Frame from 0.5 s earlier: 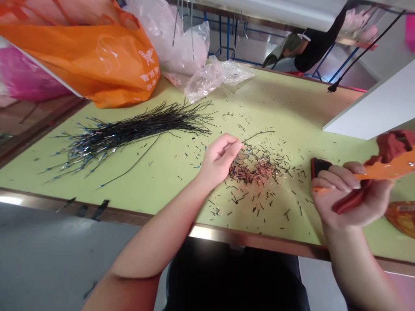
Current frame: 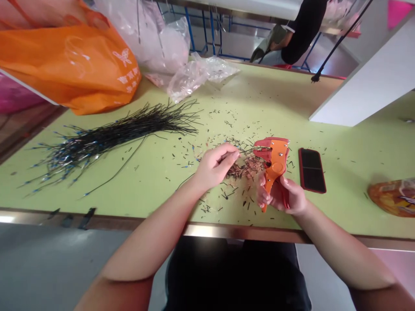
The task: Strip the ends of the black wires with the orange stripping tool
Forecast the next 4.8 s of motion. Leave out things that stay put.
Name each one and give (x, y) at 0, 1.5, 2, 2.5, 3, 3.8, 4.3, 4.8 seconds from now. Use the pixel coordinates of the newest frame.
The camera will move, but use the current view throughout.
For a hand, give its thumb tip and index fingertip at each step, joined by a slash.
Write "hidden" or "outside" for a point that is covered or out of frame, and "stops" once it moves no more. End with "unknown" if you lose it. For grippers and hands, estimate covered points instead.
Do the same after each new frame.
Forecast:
orange and red wire stripping tool: (277, 164) (275, 164) (286, 165) (309, 154) (286, 160) (277, 169) (277, 170) (291, 169)
single black wire with blue tip: (240, 153) (238, 152) (238, 152) (232, 146) (236, 150) (230, 160) (234, 164) (241, 160)
left hand: (239, 154)/(238, 160) (237, 153)/(237, 157) (238, 151)/(239, 158) (231, 146)/(232, 153) (234, 150)/(234, 156) (239, 159)/(238, 164) (244, 160)/(226, 172) (238, 154)/(220, 175)
right hand: (283, 177)/(264, 186) (270, 175)/(269, 192) (301, 184)/(277, 196) (309, 170)/(283, 177) (290, 171)/(269, 177) (276, 178)/(270, 196) (280, 175)/(273, 198) (325, 179)/(285, 199)

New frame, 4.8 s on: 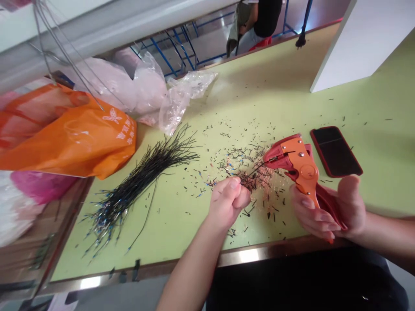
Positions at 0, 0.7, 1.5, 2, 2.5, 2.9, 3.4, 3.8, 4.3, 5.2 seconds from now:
orange and red wire stripping tool: (305, 173) (297, 166) (293, 175) (295, 174) (297, 178) (293, 177) (282, 181) (300, 174) (303, 172) (321, 159)
single black wire with blue tip: (244, 180) (227, 170) (235, 178) (234, 178) (236, 178) (235, 177) (210, 205) (246, 177) (243, 181) (220, 173)
left hand: (237, 179)/(229, 201) (221, 170)/(210, 191) (231, 178)/(215, 196) (230, 179)/(215, 195) (231, 178)/(216, 194) (231, 177)/(216, 193) (248, 175)/(247, 182) (246, 177)/(247, 189) (228, 171)/(222, 193) (191, 165)/(195, 188)
right hand: (355, 178)/(310, 212) (308, 174)/(292, 193) (307, 186)/(294, 207) (312, 190)/(295, 208) (311, 198)/(297, 214) (300, 194)/(297, 210) (281, 200)/(291, 214) (327, 182)/(310, 210) (323, 179)/(314, 206) (344, 192)/(335, 194)

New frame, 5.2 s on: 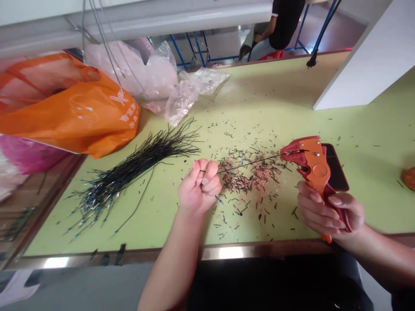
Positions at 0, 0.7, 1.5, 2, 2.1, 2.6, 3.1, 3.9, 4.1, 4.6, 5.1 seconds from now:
orange and red wire stripping tool: (316, 171) (301, 173) (304, 164) (300, 162) (289, 167) (281, 170) (278, 174) (279, 175) (279, 177) (281, 179) (283, 175)
single black wire with blue tip: (224, 170) (210, 163) (234, 177) (234, 172) (248, 173) (207, 189) (210, 195) (213, 195) (215, 195) (216, 195) (209, 196)
left hand: (201, 159)/(198, 181) (174, 148)/(178, 174) (226, 173)/(213, 188) (228, 165)/(228, 163) (244, 171)/(247, 167) (247, 173)/(248, 173) (254, 183)/(254, 183) (259, 188)/(258, 192) (262, 192)/(262, 194) (264, 195)/(264, 197) (248, 176)/(250, 180)
right hand: (333, 202)/(324, 203) (309, 205)/(291, 194) (291, 187)/(279, 171) (289, 179)/(277, 169) (281, 187)/(267, 177) (274, 190)/(262, 177) (270, 191)/(262, 189) (268, 192)/(262, 193) (269, 191)/(263, 201) (272, 191)/(275, 210) (286, 176)/(275, 195)

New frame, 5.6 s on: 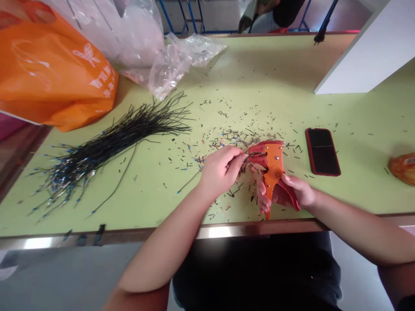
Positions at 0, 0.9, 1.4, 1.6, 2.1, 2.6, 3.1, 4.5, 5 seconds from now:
orange and red wire stripping tool: (274, 168) (270, 169) (307, 160) (317, 144) (274, 159) (274, 160) (278, 162) (290, 161) (292, 161)
single black wire with blue tip: (200, 171) (198, 166) (185, 177) (176, 173) (202, 171) (205, 175) (208, 175) (209, 193) (212, 193)
left hand: (244, 154)/(243, 161) (228, 163)/(237, 165) (213, 147)/(224, 149) (207, 136)/(213, 139) (245, 164)/(246, 171) (250, 170)/(251, 177) (253, 173)/(254, 180) (259, 161)/(262, 164) (262, 168)/(252, 174)
right hand: (283, 174)/(265, 196) (269, 177)/(269, 195) (300, 169)/(289, 184) (305, 154)/(291, 161) (270, 174)/(259, 184) (267, 176)/(260, 185) (265, 177)/(269, 193) (285, 186)/(254, 164) (283, 190)/(263, 176)

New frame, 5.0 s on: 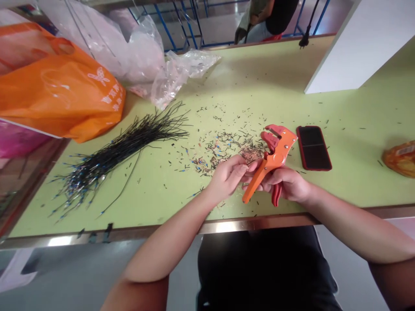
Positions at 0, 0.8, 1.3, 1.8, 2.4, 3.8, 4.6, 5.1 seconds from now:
orange and red wire stripping tool: (276, 155) (250, 141) (240, 133) (248, 138) (247, 139) (241, 140) stops
single black wire with blue tip: (204, 189) hidden hidden hidden hidden (195, 168) stops
left hand: (248, 164)/(242, 171) (245, 162)/(239, 171) (238, 152)/(234, 164) (244, 157)/(237, 167) (244, 158)/(236, 169) (239, 157)/(232, 172) stops
right hand: (268, 183)/(249, 171) (290, 151)/(300, 139) (299, 151)/(311, 139) (299, 152)/(317, 142) (319, 145)/(313, 138) (332, 160)/(319, 160) (326, 163)/(314, 159) (339, 154)/(323, 153)

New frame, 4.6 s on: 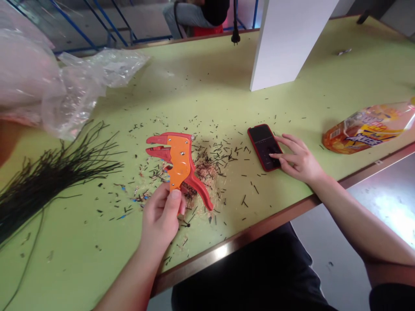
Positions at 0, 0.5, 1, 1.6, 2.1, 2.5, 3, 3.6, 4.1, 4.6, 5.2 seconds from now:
orange and red wire stripping tool: (180, 165) (178, 166) (180, 167) (180, 168) (180, 168) (180, 168) (177, 167) (166, 167) stops
left hand: (179, 189)/(179, 205) (177, 189)/(179, 203) (180, 189)/(181, 203) (181, 190)/(181, 204) (180, 191)/(180, 205) (181, 190)/(180, 205) (179, 190)/(178, 204) (171, 186)/(174, 204) (170, 186)/(175, 202) (170, 185)/(174, 201) (170, 184)/(174, 198)
right hand: (281, 159)/(271, 157) (289, 148)/(277, 149) (290, 147)/(278, 148) (285, 148)/(276, 147) (283, 150)/(273, 147) (283, 152)/(273, 148) (282, 152)/(273, 148) (281, 152)/(273, 142) (281, 152)/(273, 141) (277, 143)/(270, 133) (278, 145)/(269, 145)

